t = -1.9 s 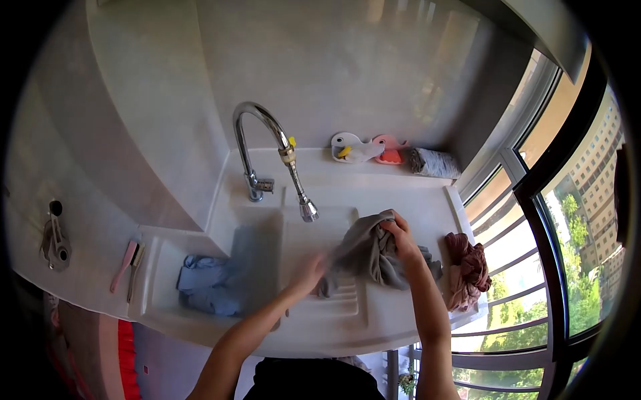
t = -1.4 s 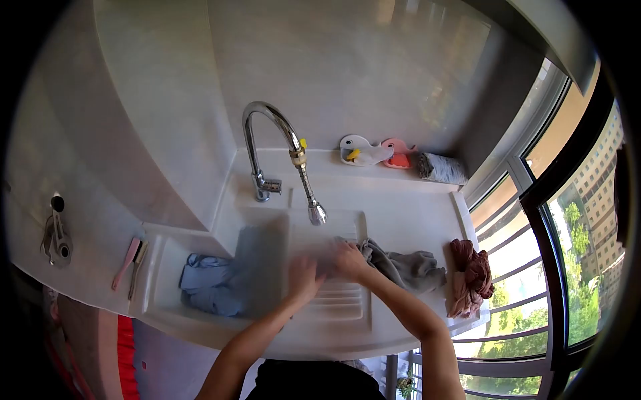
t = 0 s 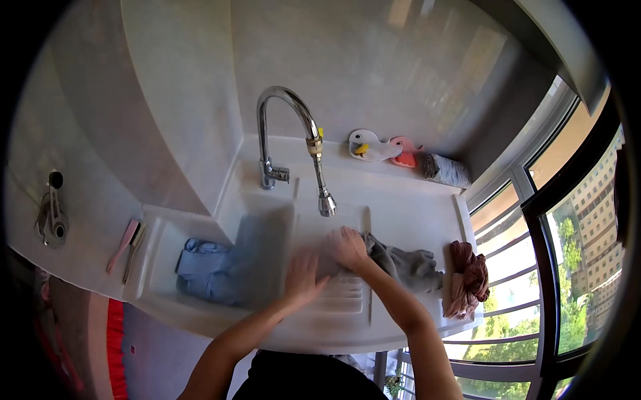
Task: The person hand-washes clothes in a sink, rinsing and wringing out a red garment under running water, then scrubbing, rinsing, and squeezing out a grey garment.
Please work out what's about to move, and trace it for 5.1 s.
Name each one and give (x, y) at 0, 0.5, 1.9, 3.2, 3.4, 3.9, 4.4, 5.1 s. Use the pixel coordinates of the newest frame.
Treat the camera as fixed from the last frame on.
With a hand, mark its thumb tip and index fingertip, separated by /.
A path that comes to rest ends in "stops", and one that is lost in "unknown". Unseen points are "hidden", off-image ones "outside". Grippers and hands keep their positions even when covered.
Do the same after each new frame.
left hand: (326, 279)/(314, 252) (311, 265)/(301, 256) (314, 260)/(316, 254) (330, 233)/(340, 235) (322, 224)/(329, 224) (321, 230)/(338, 233) (313, 230)/(321, 225) (324, 229)/(338, 234)
right hand: (328, 245)/(334, 234) (345, 234)/(343, 224) (344, 249)/(341, 242) (342, 220)/(350, 219) (330, 233)/(335, 230) (312, 244)/(319, 243) (355, 239)/(355, 231) (321, 232)/(328, 229)

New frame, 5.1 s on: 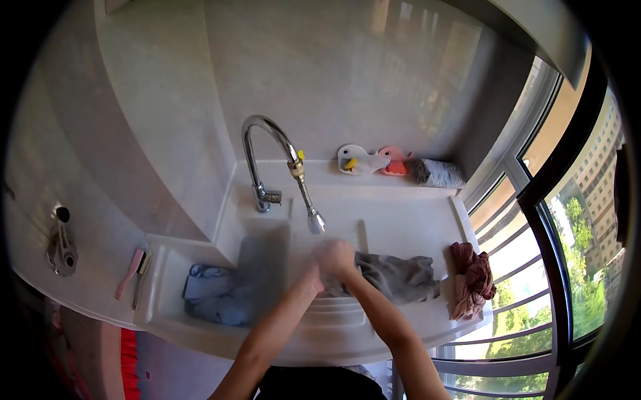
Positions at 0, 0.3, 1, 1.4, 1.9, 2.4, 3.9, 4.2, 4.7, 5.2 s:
grey garment: (381, 276) (376, 276) (377, 275) (373, 274) (360, 276) (370, 283) (363, 274) (363, 269) stops
left hand: (319, 246)/(333, 249) (312, 246)/(326, 247) (318, 254)/(330, 257) (307, 264)/(302, 254) (327, 272)/(318, 257) (320, 243)/(329, 242) (321, 297)/(308, 272) (324, 298)/(313, 281) (328, 292)/(313, 276) (329, 294)/(313, 275)
right hand: (315, 249)/(322, 246) (304, 259)/(314, 253) (316, 242)/(324, 238) (341, 287)/(349, 272) (338, 233)/(335, 235) (298, 265)/(302, 259) (314, 257)/(318, 253) (313, 258)/(312, 236) (320, 284)/(325, 270) (319, 256)/(326, 249)

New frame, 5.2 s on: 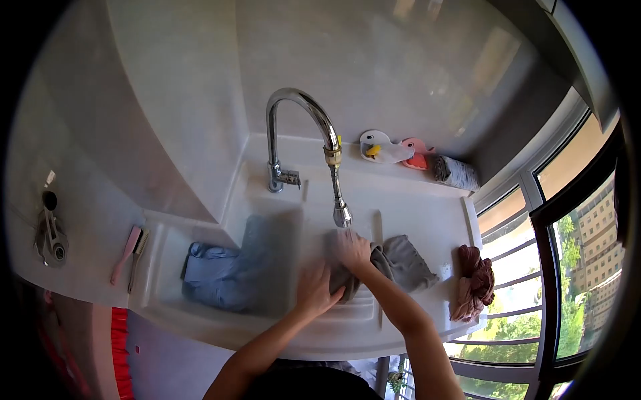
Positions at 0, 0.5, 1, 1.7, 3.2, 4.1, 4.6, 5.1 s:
left hand: (343, 288)/(327, 266) (331, 302)/(318, 277) (328, 278)/(319, 262) (336, 278)/(320, 255) (345, 288)/(330, 256) (330, 254)/(328, 250) (331, 272)/(320, 256) (331, 276)/(323, 253)
right hand: (333, 245)/(341, 239) (335, 246)/(347, 229) (390, 237)/(398, 232) (329, 255)/(339, 238) (331, 250)/(341, 239) (376, 218)/(376, 218) (337, 229)/(346, 218) (343, 237)/(353, 233)

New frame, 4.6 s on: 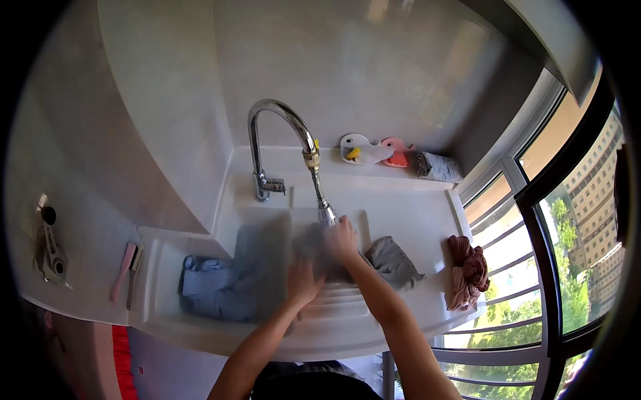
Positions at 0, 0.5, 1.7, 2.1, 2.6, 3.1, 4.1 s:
grey garment: (367, 260) (368, 267) (355, 271) (348, 275) (339, 278) (333, 283) (338, 282)
left hand: (322, 274)/(310, 259) (324, 278)/(314, 257) (348, 329)/(358, 310) (333, 283)/(331, 261) (326, 287)/(315, 269) (335, 287)/(317, 264) (340, 287)/(326, 262)
right hand: (326, 233)/(333, 221) (332, 239)/(341, 235) (355, 223)/(357, 223) (363, 225)/(361, 225) (330, 252)/(337, 227) (317, 276)/(327, 253) (331, 243)/(334, 235)

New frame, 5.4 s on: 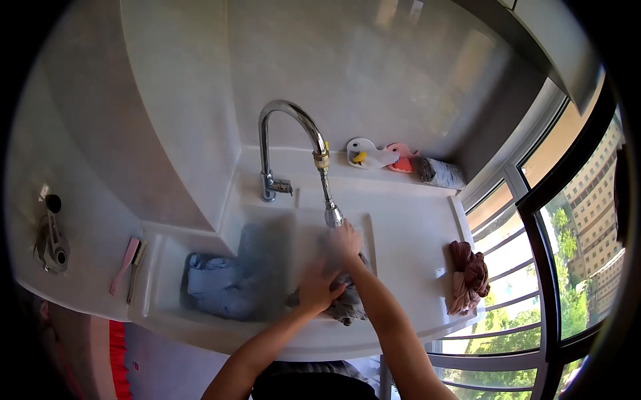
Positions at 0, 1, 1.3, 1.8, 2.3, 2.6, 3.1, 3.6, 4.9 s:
grey garment: (339, 284) (354, 287) (352, 281) (346, 285) (373, 240) (366, 232) (358, 268) (354, 262) (377, 254)
left hand: (344, 284)/(338, 269) (346, 264)/(331, 247) (325, 265)/(314, 253) (328, 270)/(323, 249) (364, 279)/(347, 252) (327, 249)/(329, 235) (321, 252)/(320, 242) (323, 248)/(316, 237) (336, 248)/(334, 248)
right hand: (329, 235)/(336, 231) (353, 254)/(351, 252) (358, 235)/(359, 230) (324, 250)/(334, 231) (393, 197)/(386, 197) (391, 231)/(383, 229) (367, 254)/(367, 239) (375, 248)/(371, 241) (342, 257)/(349, 244)

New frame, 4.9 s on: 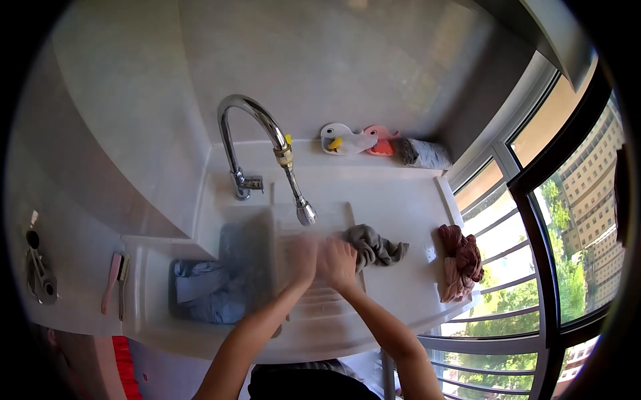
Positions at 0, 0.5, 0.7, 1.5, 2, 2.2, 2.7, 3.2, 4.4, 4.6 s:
grey garment: (359, 248) (361, 251) (360, 247) (338, 244) (336, 267) (336, 263) (339, 253) (353, 271) (361, 259) (364, 268)
left hand: (315, 244)/(314, 244) (313, 258)/(312, 251) (308, 244)/(307, 243) (330, 260)/(325, 240) (316, 269)/(306, 267) (316, 262)/(304, 254) (279, 216)/(280, 213) (321, 271)/(318, 274) (321, 226)/(315, 228) (321, 269)/(320, 270)
right hand: (321, 255)/(328, 240) (318, 273)/(322, 262) (318, 254)/(323, 251) (374, 215)/(364, 218) (367, 247)/(370, 230) (334, 245)/(334, 237) (362, 242)/(364, 240) (324, 274)/(332, 275) (329, 233)/(334, 234) (324, 275)/(328, 272)

